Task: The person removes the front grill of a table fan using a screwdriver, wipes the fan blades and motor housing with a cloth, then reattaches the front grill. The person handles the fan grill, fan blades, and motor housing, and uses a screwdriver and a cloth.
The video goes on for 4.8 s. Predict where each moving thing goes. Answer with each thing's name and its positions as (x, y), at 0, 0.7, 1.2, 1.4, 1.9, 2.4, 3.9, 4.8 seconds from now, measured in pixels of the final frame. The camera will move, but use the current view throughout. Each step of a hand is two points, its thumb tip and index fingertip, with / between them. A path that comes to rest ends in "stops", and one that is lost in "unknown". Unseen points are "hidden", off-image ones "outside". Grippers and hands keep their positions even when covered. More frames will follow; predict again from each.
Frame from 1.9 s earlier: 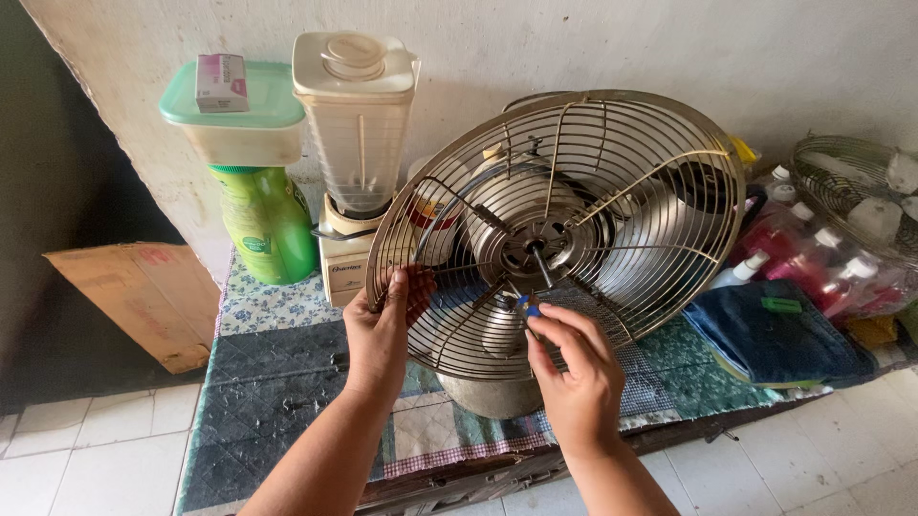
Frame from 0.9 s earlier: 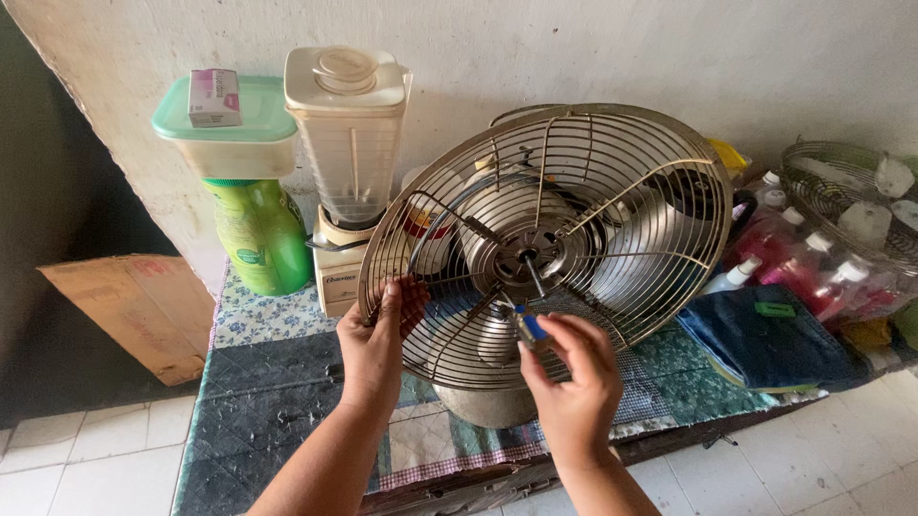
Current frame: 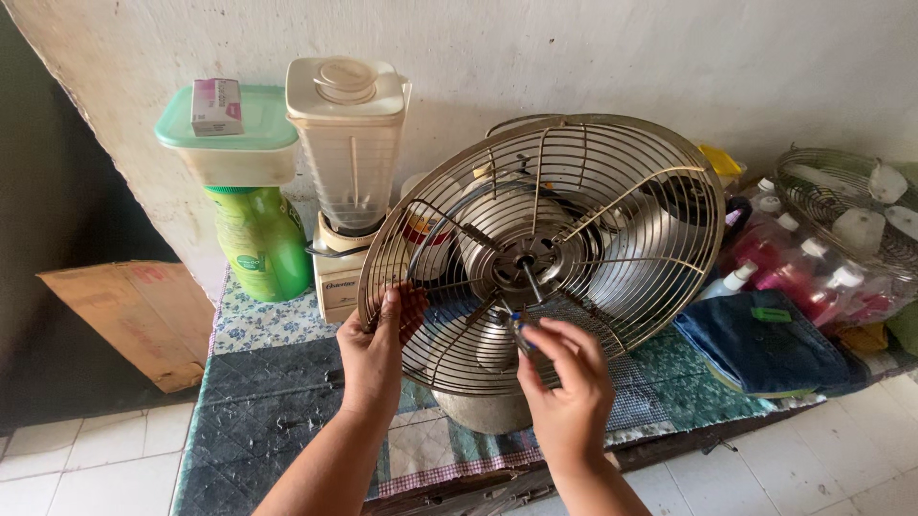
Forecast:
round metal wire fan grill: (539, 254) (540, 254) (541, 255) (539, 254) (536, 253) (540, 252) (543, 260) (563, 273)
blue-handled screwdriver: (518, 325) (525, 332) (547, 345) (610, 412) hidden hidden hidden hidden
left hand: (392, 292)/(411, 290) (393, 292)/(410, 290) (394, 293)/(411, 290) (393, 293)/(410, 289) (389, 295)/(405, 290) (396, 292)/(411, 291) (392, 298)/(407, 292) (403, 321)/(415, 309)
right hand: (521, 351)/(530, 331) (525, 351)/(531, 335) (551, 369)/(559, 354) (622, 399)/(617, 396) (574, 387)/(585, 378) (564, 399)/(565, 397) (495, 300)/(499, 294) (514, 311)/(514, 310)

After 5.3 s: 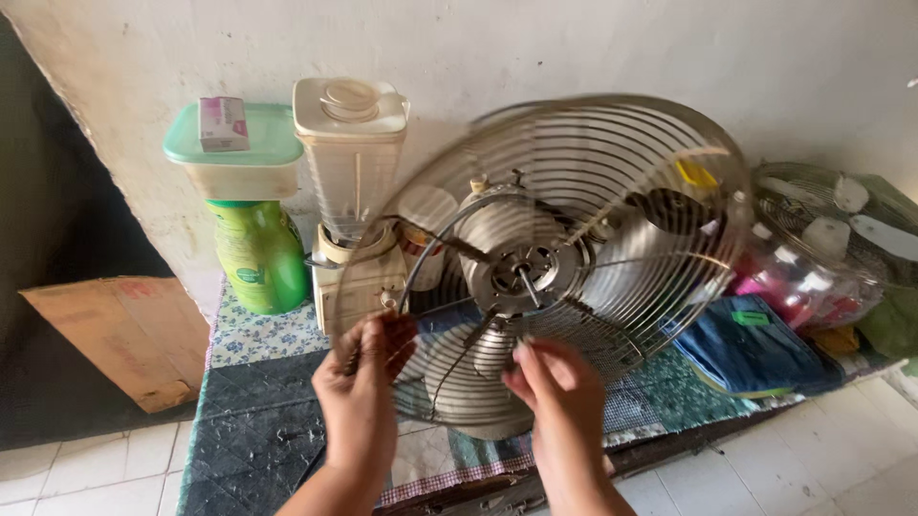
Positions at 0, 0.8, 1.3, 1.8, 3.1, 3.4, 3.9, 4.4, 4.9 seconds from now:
round metal wire fan grill: (542, 265) (286, 263) (314, 266) (402, 321) outside outside (868, 227) (818, 221) (830, 221)
left hand: (375, 328)/(390, 319) (116, 403)/(150, 392) (135, 395)/(171, 378) (223, 402)/(250, 396) (741, 352)/(741, 351) (815, 249)/(819, 253) (777, 206)/(771, 230) (743, 208)/(733, 228) (748, 207)/(732, 209)
right hand: (522, 357)/(522, 349) (346, 406)/(342, 406) (334, 407)/(334, 397) (603, 437)/(526, 389) outside outside outside (901, 240)/(883, 238) (894, 240)/(887, 237)

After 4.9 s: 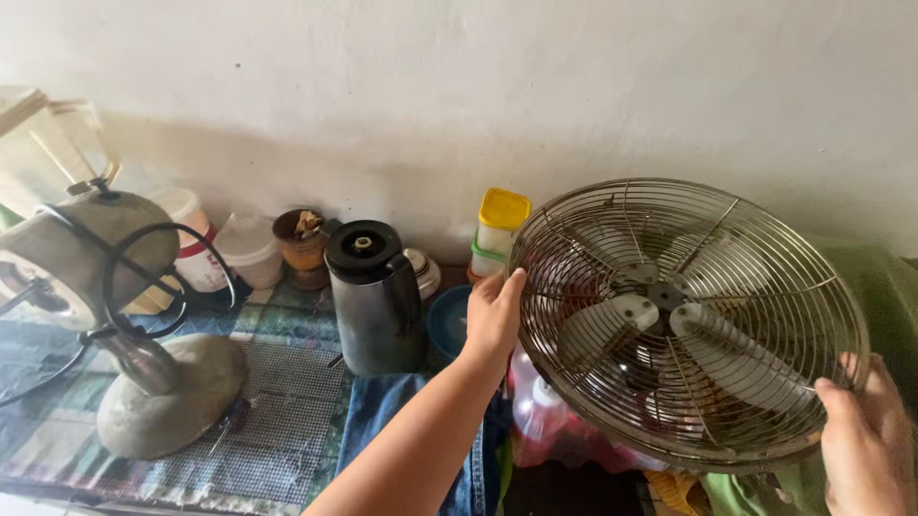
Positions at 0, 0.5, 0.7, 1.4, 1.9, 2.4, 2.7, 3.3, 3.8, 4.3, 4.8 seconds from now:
round metal wire fan grill: (684, 321) (434, 276) stops
blue denim cloth: (416, 444) (416, 444) (416, 444) (416, 444) (416, 444) (416, 444) (446, 416) (270, 421) (44, 498) (93, 390) (58, 381)
small green plastic piece: (462, 417) (462, 417) (462, 417) (462, 417) (462, 417) (462, 417) (464, 385) (482, 411) outside hidden hidden
left hand: (518, 275)/(519, 273) (525, 306)/(505, 271) (484, 360)/(468, 327) unknown
right hand: (823, 382)/(824, 373) (784, 427)/(798, 398) (691, 478)/(680, 460) outside outside (422, 451)/(424, 434) (467, 402)/(465, 373) (485, 416)/(493, 393) (16, 506)/(50, 393) (92, 334)/(54, 295) (56, 325)/(49, 288)

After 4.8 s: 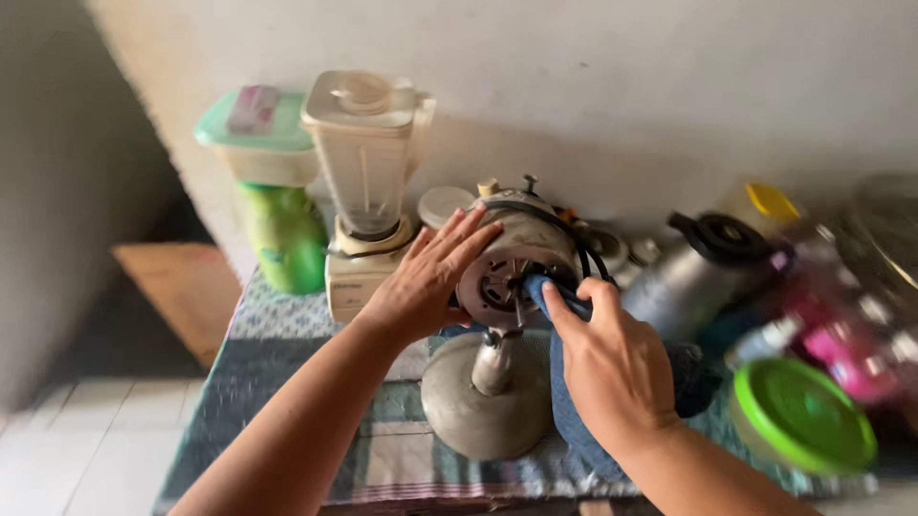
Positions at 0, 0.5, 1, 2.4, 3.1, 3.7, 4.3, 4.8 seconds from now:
blue denim cloth: (588, 387) (512, 411) (429, 426) (467, 423) (428, 402) (429, 412) (447, 388) (458, 392)
left hand: (466, 329)/(496, 219) (454, 326)/(508, 229) (472, 318)/(513, 231) (465, 324)/(508, 230) (463, 319)/(510, 229) (463, 320)/(510, 229) (477, 311)/(510, 229) (475, 326)/(510, 232)
right hand: (569, 328)/(552, 289) (552, 366)/(564, 311) (481, 361)/(487, 319) (520, 358)/(513, 319) (487, 352)/(495, 313) (495, 333)/(494, 299) (484, 366)/(485, 319) (495, 368)/(500, 327)

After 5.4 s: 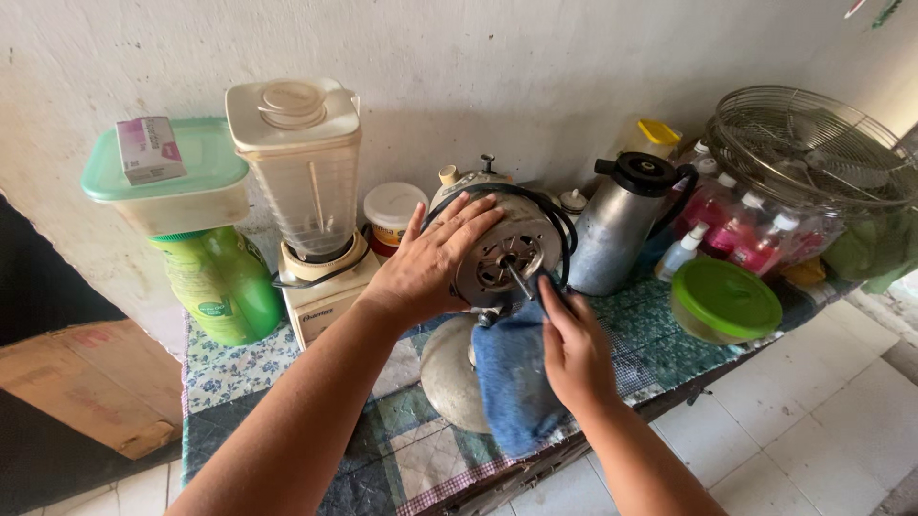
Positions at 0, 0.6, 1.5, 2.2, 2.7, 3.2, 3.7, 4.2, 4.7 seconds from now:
blue denim cloth: (516, 373) (464, 368) (545, 336) (536, 293) (545, 345) (536, 329) (500, 370) (446, 386) (513, 383)
left hand: (474, 313)/(499, 209) (465, 313)/(499, 210) (469, 318)/(496, 212) (472, 318)/(493, 208) (479, 314)/(493, 210) (470, 317)/(492, 210) (476, 318)/(493, 212) (458, 287)/(491, 215) (473, 318)/(490, 212)
right hand: (548, 319)/(545, 277) (493, 309)/(486, 267) (561, 277)/(539, 240) (552, 245)/(523, 223) (569, 300)/(557, 265) (551, 280)/(532, 252) (530, 316)/(525, 280) (489, 307)/(484, 272) (550, 312)/(541, 283)

